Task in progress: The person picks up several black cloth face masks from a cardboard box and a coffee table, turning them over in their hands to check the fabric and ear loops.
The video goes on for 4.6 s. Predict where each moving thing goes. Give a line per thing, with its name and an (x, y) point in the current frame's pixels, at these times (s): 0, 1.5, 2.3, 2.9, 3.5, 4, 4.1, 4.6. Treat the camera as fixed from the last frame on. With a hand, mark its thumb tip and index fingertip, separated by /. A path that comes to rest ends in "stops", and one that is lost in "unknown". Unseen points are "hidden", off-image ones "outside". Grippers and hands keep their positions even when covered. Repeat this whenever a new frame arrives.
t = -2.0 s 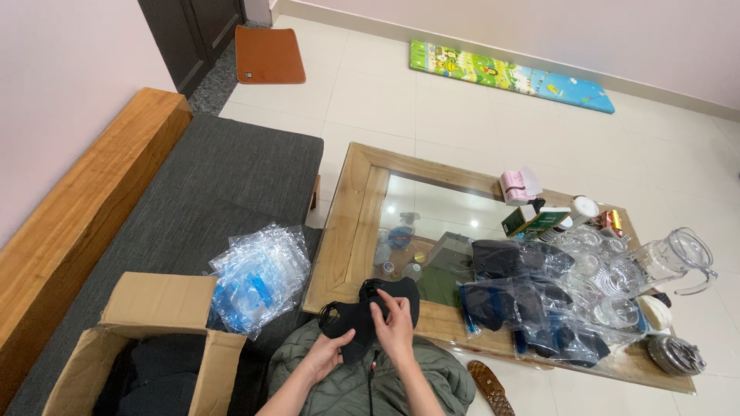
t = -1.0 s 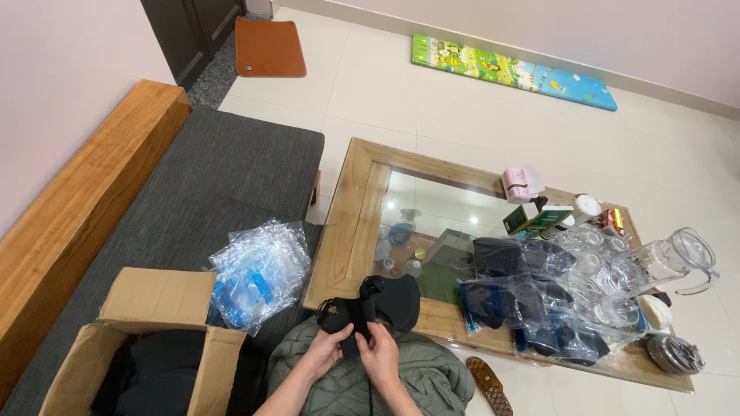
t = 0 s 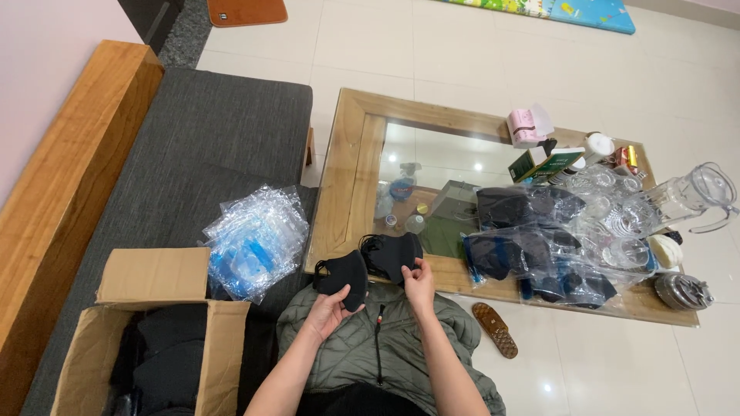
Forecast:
black cloth mask: hidden hidden hidden (351, 284) (354, 276) (358, 271) (379, 246) (393, 249)
left hand: (351, 287)/(351, 278) (358, 287)/(360, 281) (363, 289)/(362, 280) (365, 294)/(363, 283) (361, 292)/(359, 282) stops
right hand: (404, 267)/(412, 261) (398, 273)/(414, 257) (395, 261)/(405, 246) (370, 276)/(372, 270) (366, 290)/(373, 287) (381, 275)/(379, 271) (391, 266)/(396, 262) (403, 265)/(415, 257)

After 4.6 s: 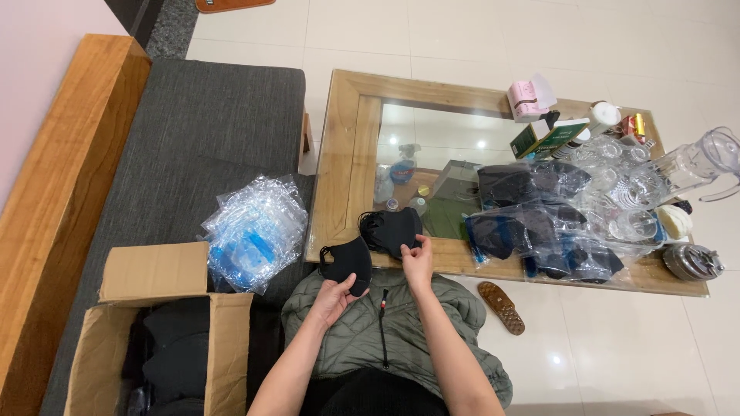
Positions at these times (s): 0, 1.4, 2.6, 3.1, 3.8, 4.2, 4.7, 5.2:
black cloth mask: hidden hidden (348, 266) (352, 260) (391, 231) stops
right hand: (403, 246)/(415, 237) (399, 250)/(409, 232) (365, 252)/(365, 245) (362, 280)/(362, 277) (404, 247)/(407, 244) (404, 252)/(416, 233) (402, 254)/(408, 233) (402, 255)/(408, 233)

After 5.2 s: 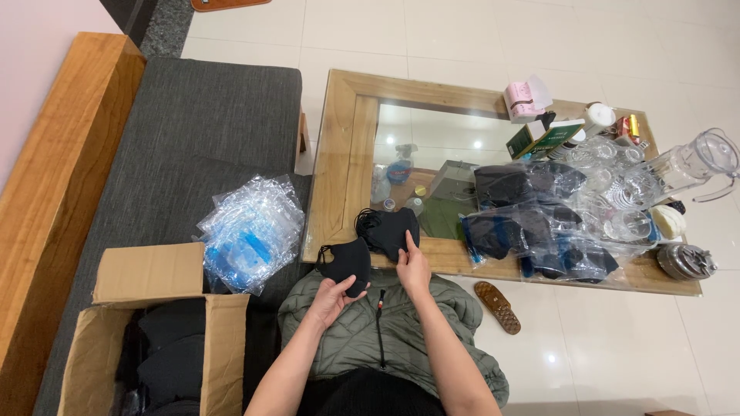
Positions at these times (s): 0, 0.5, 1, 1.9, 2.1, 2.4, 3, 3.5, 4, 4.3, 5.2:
black cloth mask: hidden hidden hidden (348, 257) (349, 256) (346, 253) (390, 227) (394, 228) (395, 229) (395, 231) (405, 235)
left hand: (358, 277)/(360, 271) (357, 274)/(359, 269) (358, 273)/(361, 269) (355, 270)/(358, 268) (355, 274)/(356, 273) (356, 274)/(357, 269) (346, 271)/(351, 264) (347, 273)/(353, 266) (349, 276)/(354, 268) (349, 265)/(352, 262) (359, 270)/(357, 254)
right hand: (400, 253)/(406, 232) (401, 253)/(406, 232) (387, 246)/(386, 231) (359, 267)/(361, 261) (361, 275)/(361, 270) (364, 263)/(359, 257) (394, 241)/(401, 234) (401, 243)/(408, 234) (406, 243)/(416, 227) (406, 245)/(410, 228) (374, 255)/(373, 242)

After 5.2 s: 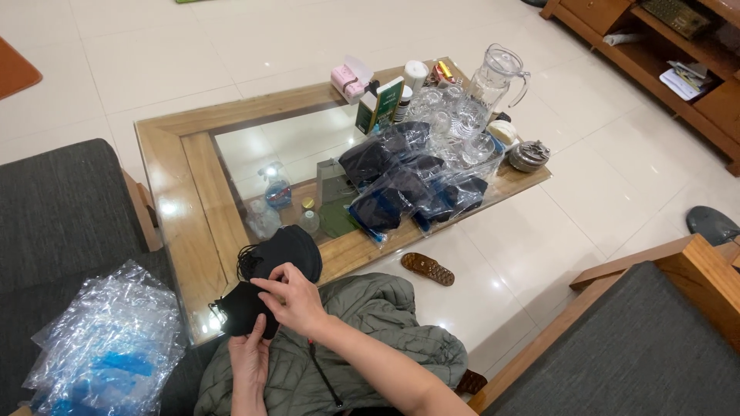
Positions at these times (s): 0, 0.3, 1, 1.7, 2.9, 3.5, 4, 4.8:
small bunch of black cloth masks: (244, 310) (242, 309) (237, 311) (240, 310) (241, 304) (247, 305) (258, 270) (282, 258)
black cloth mask: (246, 307) (246, 306) (271, 252) (283, 255) (287, 256) (287, 256) hidden hidden
right hand: (263, 293)/(253, 280) (267, 305)/(263, 295) (293, 260)/(294, 257) (306, 262)/(307, 243) (293, 273)/(290, 261) (273, 323)/(273, 314) (283, 273)/(282, 269) (297, 264)/(321, 237)

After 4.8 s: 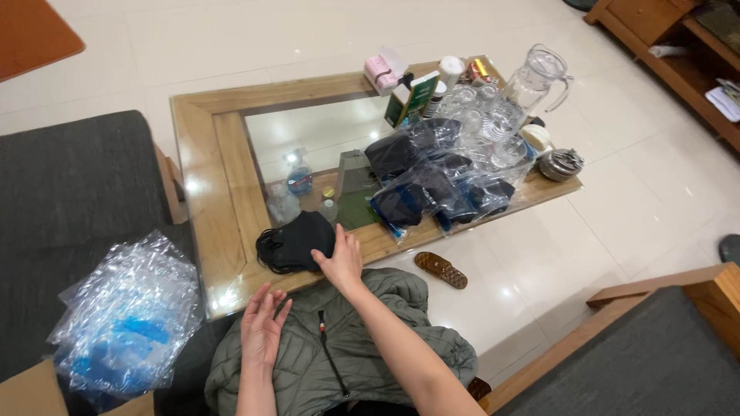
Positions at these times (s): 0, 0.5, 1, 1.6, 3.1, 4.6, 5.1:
stack of black cloth masks: (297, 244) (298, 244) (295, 248) (300, 254) (303, 252) (311, 289) (316, 294)
left hand: (269, 298)/(269, 285) (267, 297)/(268, 284) (284, 262)/(247, 225) (292, 271)/(295, 236) (288, 270)/(302, 237) (295, 290)/(286, 278) (169, 316)/(122, 308)
right hand: (313, 249)/(339, 225) (310, 251)/(333, 236) (305, 258)/(314, 244) (315, 267)/(308, 248) (314, 263)/(312, 244) (317, 303)/(318, 286) (329, 296)/(335, 291)

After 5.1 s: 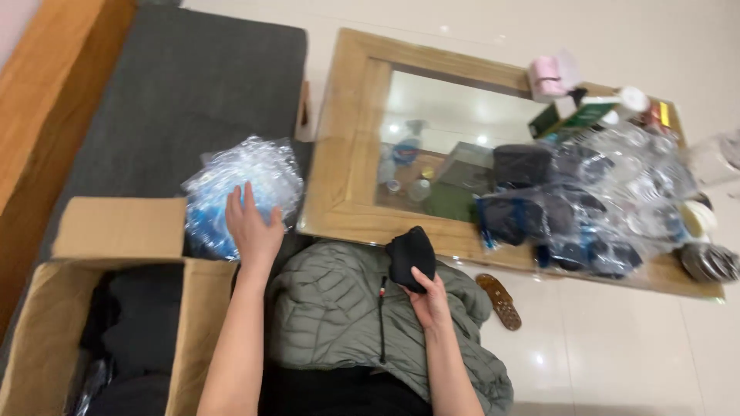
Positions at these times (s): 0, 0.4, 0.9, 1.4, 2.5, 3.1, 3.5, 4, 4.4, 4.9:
stack of black cloth masks: (412, 258) (406, 260) (407, 260) (437, 244) (415, 252) (384, 256) (379, 246) (438, 215) (450, 198) (511, 160)
clear plastic bag with blue strip: (240, 202) (240, 204) (245, 208) (369, 216) (405, 247) (380, 255) (375, 245) (435, 214) (450, 198) (514, 160)
left hand: (280, 211)/(252, 186) (273, 225)/(260, 203) (269, 204)/(263, 183) (387, 236)/(397, 218) (392, 249)/(370, 205) (362, 247)/(365, 235) (349, 239)/(366, 232) (353, 238)/(359, 218) stops
right hand: (411, 266)/(417, 264) (408, 267)/(413, 265) (409, 267)/(414, 265) (436, 252)/(443, 251) (406, 264)/(415, 245) (417, 245)/(416, 234) (388, 258)/(399, 236) (433, 229)/(444, 216) (454, 208)/(469, 202) (507, 177)/(534, 176)

